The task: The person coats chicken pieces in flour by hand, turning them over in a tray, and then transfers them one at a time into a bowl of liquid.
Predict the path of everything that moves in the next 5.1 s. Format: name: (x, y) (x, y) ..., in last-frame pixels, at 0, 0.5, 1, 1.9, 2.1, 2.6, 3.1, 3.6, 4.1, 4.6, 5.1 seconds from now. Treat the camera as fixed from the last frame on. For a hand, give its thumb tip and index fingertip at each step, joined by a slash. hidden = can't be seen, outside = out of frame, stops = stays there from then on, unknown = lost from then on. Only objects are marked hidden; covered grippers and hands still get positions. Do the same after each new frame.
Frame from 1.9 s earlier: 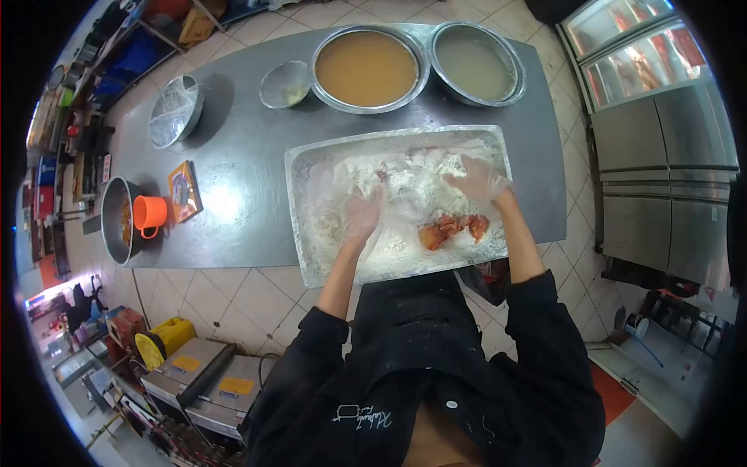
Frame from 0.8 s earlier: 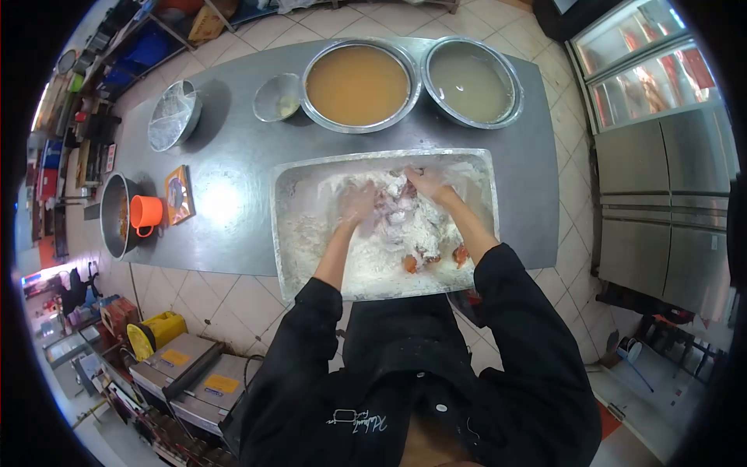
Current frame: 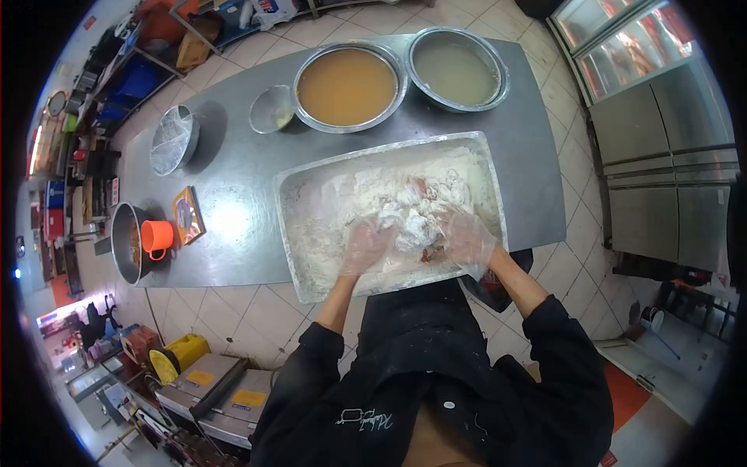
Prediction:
left hand: (392, 224)/(386, 218) (373, 209)/(357, 215) (386, 192)/(396, 192) (370, 202)/(357, 201) (374, 202)/(358, 199) (392, 206)/(402, 206) (401, 209)/(395, 197) (370, 164)/(356, 179) (381, 193)/(375, 189) (372, 207)/(361, 200) (363, 195)/(364, 207)
right hand: (450, 240)/(433, 212) (441, 187)/(459, 198) (421, 200)/(424, 204) (452, 219)/(461, 215) (449, 210)/(465, 217) (417, 207)/(414, 209) (430, 210)/(444, 204) (416, 161)/(430, 173) (424, 185)/(422, 184) (407, 200)/(414, 180) (374, 200)/(378, 194)

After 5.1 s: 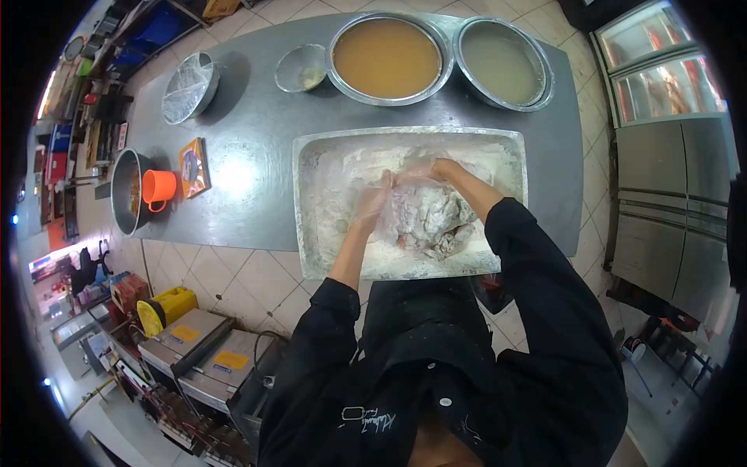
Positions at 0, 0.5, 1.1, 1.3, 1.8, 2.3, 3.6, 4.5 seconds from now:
heap of floured chicken pieces: (430, 217) (429, 207) (434, 202) (429, 203) (438, 201) (436, 196) (431, 204) (409, 221)
left hand: (386, 173)/(384, 185) (392, 206)/(385, 203) (397, 189)/(402, 198) (421, 200)/(419, 197) (451, 204)/(443, 201) (439, 197)/(414, 191) (396, 146)/(380, 149) (357, 232)/(350, 216)
right hand: (398, 180)/(401, 175) (438, 223)/(454, 215) (458, 215)/(452, 215) (449, 214)/(446, 217) (472, 203)/(481, 210) (450, 190)/(475, 175) (454, 148)/(463, 156) (459, 218)/(473, 224)

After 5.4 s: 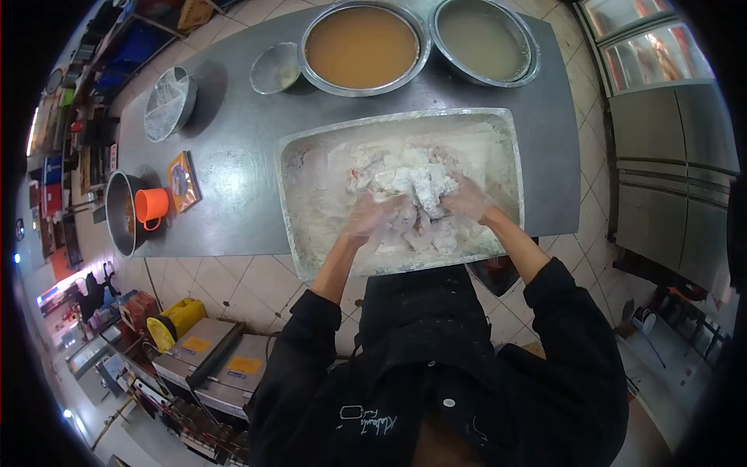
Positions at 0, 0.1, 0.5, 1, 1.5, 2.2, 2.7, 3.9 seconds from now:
left hand: (400, 196)/(393, 181) (400, 192)/(388, 174) (367, 164)/(348, 164) (376, 149)/(381, 158) (391, 161)/(369, 157) (370, 133)/(376, 144) (389, 208)/(378, 200) (373, 184)/(392, 180)
right hand: (439, 197)/(435, 181) (447, 200)/(450, 178) (452, 154)/(467, 145) (414, 150)/(421, 146) (420, 166)/(441, 162) (410, 128)/(406, 129) (430, 226)/(422, 210) (442, 195)/(452, 186)

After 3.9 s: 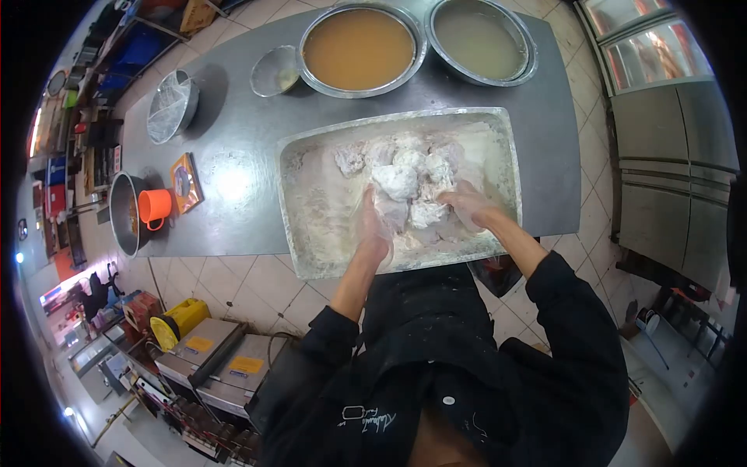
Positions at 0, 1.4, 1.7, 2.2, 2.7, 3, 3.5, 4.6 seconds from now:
rectangular metal flour tray: (400, 190) (398, 188) (422, 178) (448, 162) stops
heap of floured chicken pieces: (406, 187) (422, 186) (447, 175) (454, 159) (455, 154) (464, 151) (463, 157) (449, 166)
left hand: (370, 184)/(389, 181) (377, 131)/(361, 142) (414, 123)/(401, 130) (425, 115)/(413, 118) (448, 140)/(444, 131) (467, 145)/(454, 121) (450, 141)/(454, 140) (415, 127)/(406, 128)
right hand: (438, 195)/(449, 186) (475, 132)/(480, 133) (507, 127)/(515, 132) (485, 166)/(501, 157) (481, 140)/(491, 114) (477, 132)/(487, 118) (494, 137)/(477, 138) (462, 138)/(478, 131)

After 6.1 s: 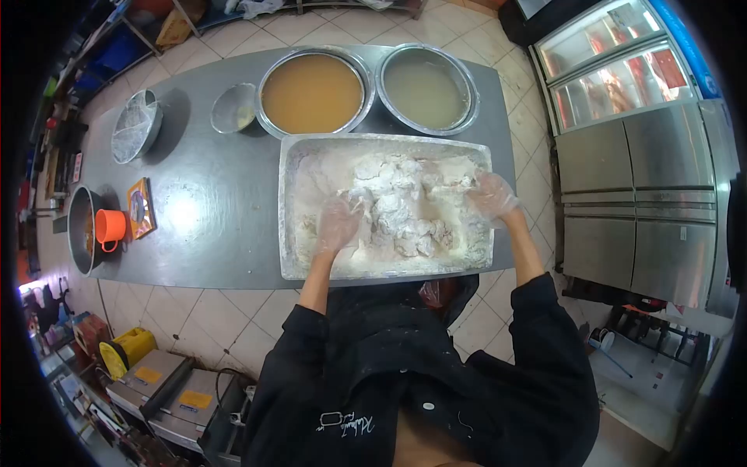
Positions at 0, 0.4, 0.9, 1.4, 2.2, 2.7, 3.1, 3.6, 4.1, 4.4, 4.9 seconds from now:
heap of floured chicken pieces: (403, 208) (403, 208) (403, 208) (403, 208) (403, 208) (393, 205) (389, 200) (397, 203) stops
floured chicken piece: (458, 181) (451, 189) (447, 194) (456, 130) (442, 99) (430, 107) stops
floured chicken piece: hidden hidden hidden hidden hidden hidden hidden hidden (450, 192) (442, 193) (450, 169)
left hand: (362, 203)/(349, 193) (367, 194)/(346, 181) (366, 194)/(343, 183) (379, 187)/(360, 176) (364, 209)/(351, 209) (362, 189)/(355, 188) (375, 191)/(383, 191) (382, 192)/(395, 197) (352, 194)/(352, 191) (350, 204)/(350, 199) (368, 212)/(360, 194)
right hand: (469, 189)/(477, 178) (454, 194)/(460, 181) (458, 195)/(467, 187) (474, 121)/(484, 103) (447, 92)/(454, 87) (425, 179)/(428, 164) (397, 206)/(395, 188) (399, 213)/(394, 181) (444, 199)/(462, 181) (438, 204)/(448, 187) (449, 178)/(452, 158)

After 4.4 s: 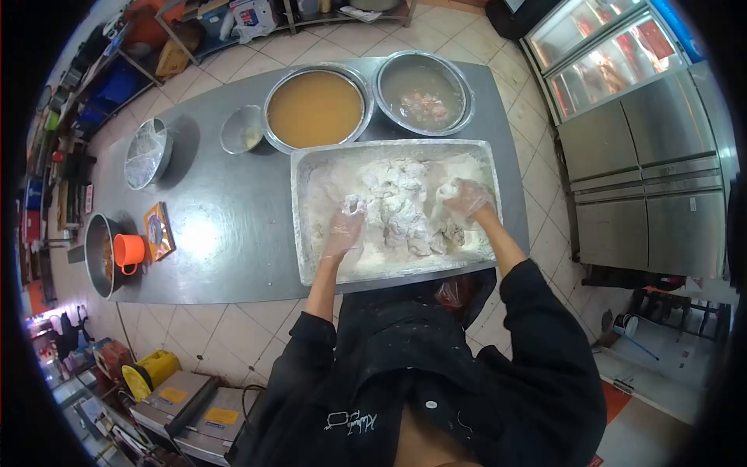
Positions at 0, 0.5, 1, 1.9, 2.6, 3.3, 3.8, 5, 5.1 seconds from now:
heap of floured chicken pieces: (406, 208) (406, 208) (406, 208) (401, 205) (401, 207) (396, 220) stops
floured chicken piece: (449, 191) (454, 167) (406, 106) (410, 102) stops
floured chicken piece: hidden hidden hidden (401, 180) (425, 200) (430, 168) (337, 187) (333, 204) (333, 206)
left hand: (361, 208)/(361, 205) (379, 216)/(370, 199) (379, 236)/(358, 230) (361, 206)/(356, 204) (360, 212)/(347, 198) (362, 213)/(349, 211) (336, 234)/(327, 228) (316, 209)/(316, 209) (320, 210)/(316, 210)
right hand: (446, 201)/(454, 185) (452, 174)/(453, 155) (410, 101)/(414, 95) (405, 202)/(405, 184) (427, 201)/(435, 188) (436, 171)/(436, 157) (340, 188)/(345, 171) (341, 208)/(345, 193) (343, 213)/(349, 199)

